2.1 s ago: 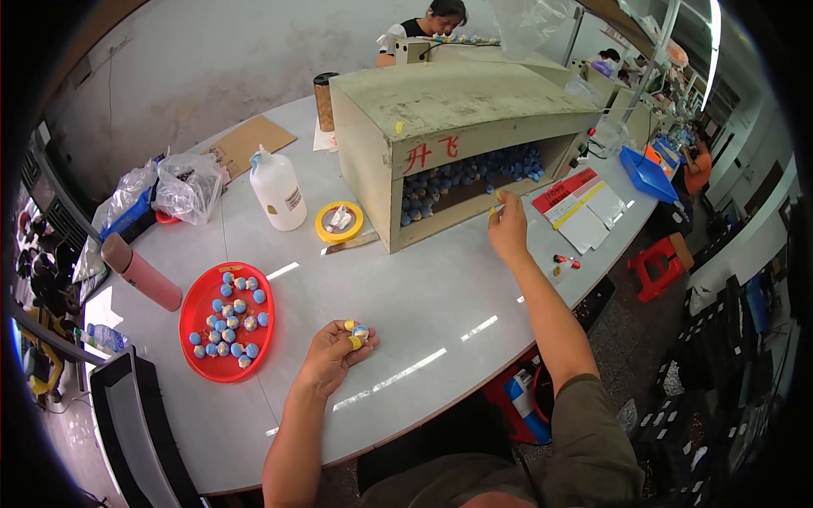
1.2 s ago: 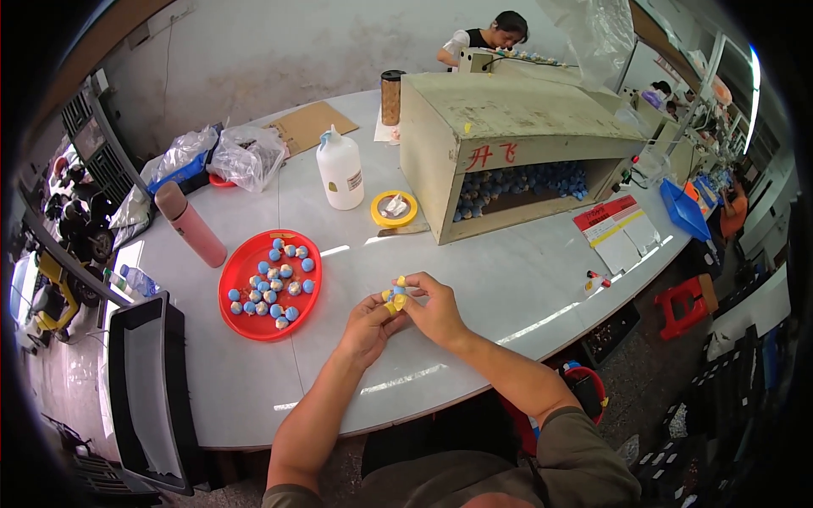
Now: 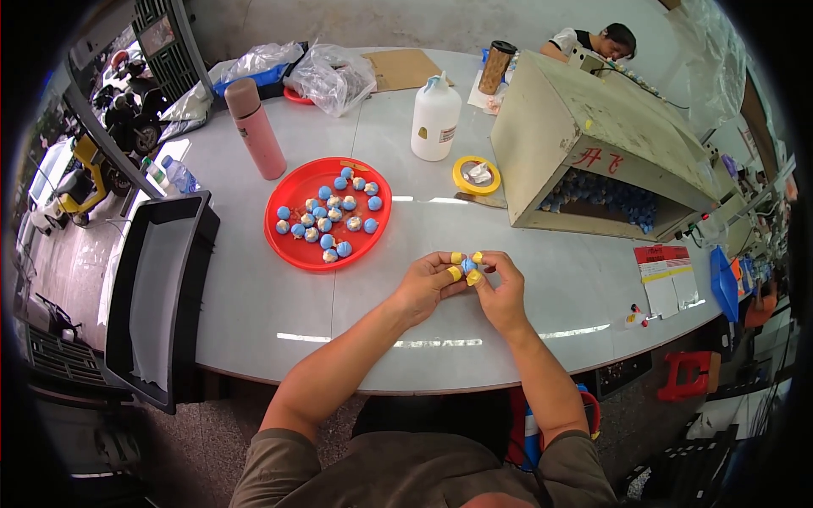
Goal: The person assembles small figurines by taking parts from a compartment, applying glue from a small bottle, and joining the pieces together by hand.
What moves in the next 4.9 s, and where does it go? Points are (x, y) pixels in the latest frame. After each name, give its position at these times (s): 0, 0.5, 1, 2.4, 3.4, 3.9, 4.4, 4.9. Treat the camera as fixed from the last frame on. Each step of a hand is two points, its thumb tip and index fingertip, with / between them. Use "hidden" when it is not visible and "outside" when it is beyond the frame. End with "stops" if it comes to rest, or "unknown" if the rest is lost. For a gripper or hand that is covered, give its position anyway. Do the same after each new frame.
left hand: (460, 267)/(464, 258) (460, 267)/(463, 261) (460, 269)/(463, 264) (472, 266)/(472, 269) (474, 267)/(474, 271) (461, 269)/(464, 272) (463, 270)/(465, 271) (453, 257)/(453, 252)
right hand: (472, 270)/(480, 258) (476, 270)/(480, 264) (480, 274)/(483, 266) (483, 262)/(484, 274) (484, 265)/(486, 277) (474, 266)/(475, 279) (475, 266)/(476, 279) (472, 264)/(470, 259)

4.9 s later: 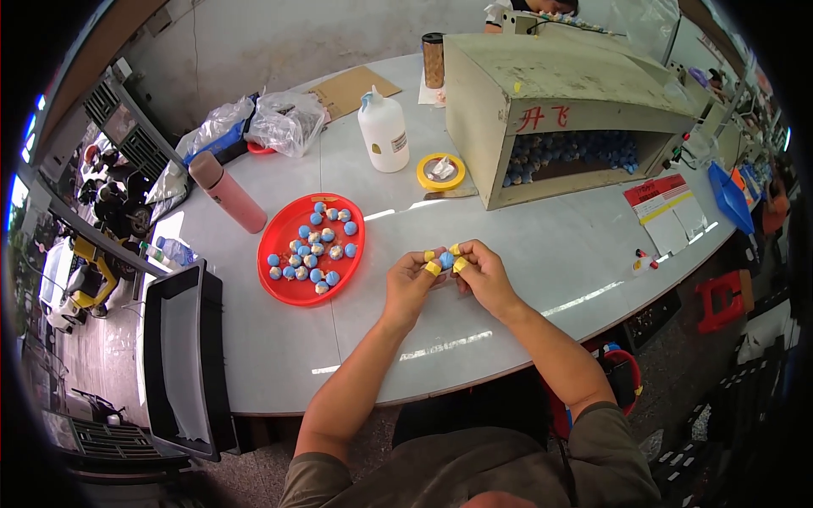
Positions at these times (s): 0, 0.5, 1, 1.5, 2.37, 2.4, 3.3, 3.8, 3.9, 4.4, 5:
blue and cream figurine head: (446, 260) (446, 270) (446, 275) (444, 273) (444, 270) (444, 270) (421, 256) (430, 271) (428, 272) (421, 272) (413, 280)
blue figurine hair piece: (447, 259) (447, 268) (448, 274) (446, 272) (445, 269) (445, 269) (422, 254) (432, 269) (430, 271) (422, 271) (415, 279)
left hand: (436, 258)/(437, 253) (441, 273)/(443, 264) (440, 280)/(445, 271) (441, 278)/(443, 271) (437, 274)/(440, 267) (438, 275)/(440, 267) (415, 256)/(422, 254) (425, 274)/(427, 268) (424, 272)/(427, 267) (416, 273)/(418, 269) (410, 281)/(407, 276)
right hand: (457, 259)/(453, 255) (458, 267)/(454, 265) (460, 275)/(456, 272) (459, 273)/(454, 269) (457, 268)/(452, 264) (458, 269)/(452, 264) (523, 188)/(526, 179) (534, 151)/(536, 137) (540, 156)/(541, 141) (533, 140)/(538, 125) (552, 135)/(561, 122)

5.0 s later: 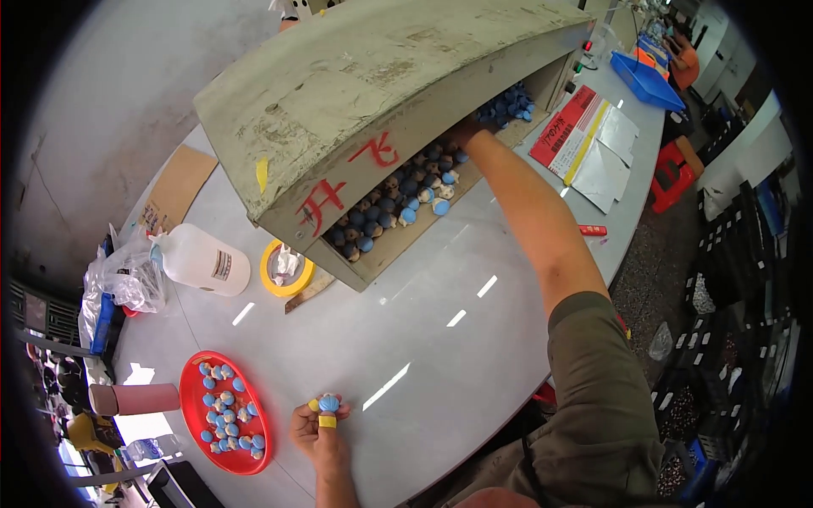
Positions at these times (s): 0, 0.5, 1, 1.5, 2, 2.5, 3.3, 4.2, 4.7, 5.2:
blue and cream figurine head: (329, 404) (333, 404) (339, 394) (332, 386) (334, 381) (334, 377) (217, 429) hidden hidden hidden
blue figurine hair piece: (330, 401) (334, 403) (340, 393) (333, 384) (335, 380) (335, 375) hidden hidden hidden hidden
blue and cream figurine head: (440, 206) (461, 230) (464, 259) (464, 259) (464, 259) (464, 259) (389, 326) hidden hidden hidden
blue and cream figurine head: hidden hidden hidden hidden hidden hidden hidden hidden (390, 277) (377, 366)
left hand: (326, 408)/(321, 403) (329, 406)/(324, 401) (333, 399)/(329, 393) (330, 390)/(327, 383) (330, 388)/(328, 380) (333, 380)/(330, 371) (226, 427)/(219, 421) (303, 424)/(276, 418) (360, 375)/(353, 358) (382, 375)/(374, 356)
right hand: (407, 122)/(413, 98) (412, 114)/(417, 88) (432, 108)/(438, 75) (383, 169)/(385, 142) (345, 192)/(342, 176) (363, 200)/(362, 181) (377, 286)/(377, 255) (388, 194)/(391, 168) (392, 288)/(394, 272) (392, 367)/(383, 355)

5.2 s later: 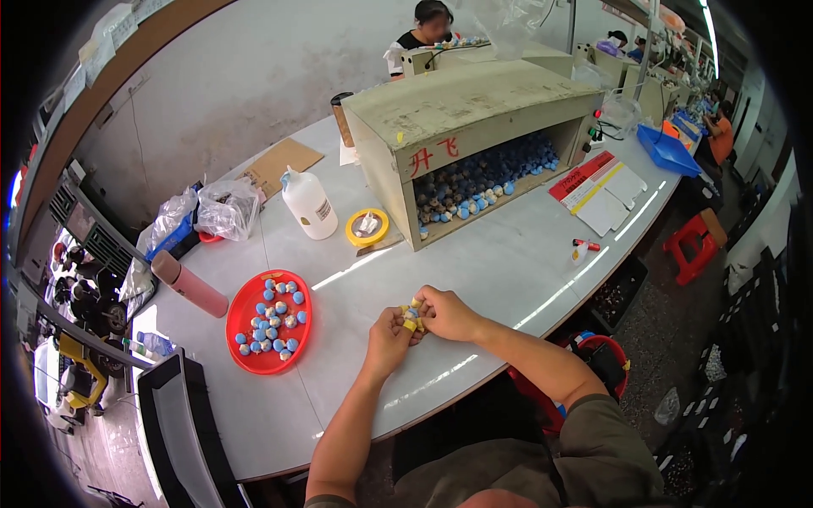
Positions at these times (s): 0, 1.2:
small clear glue bottle: (579, 251) (546, 249)
right hand: (423, 317)/(419, 305) (539, 255)/(550, 247)

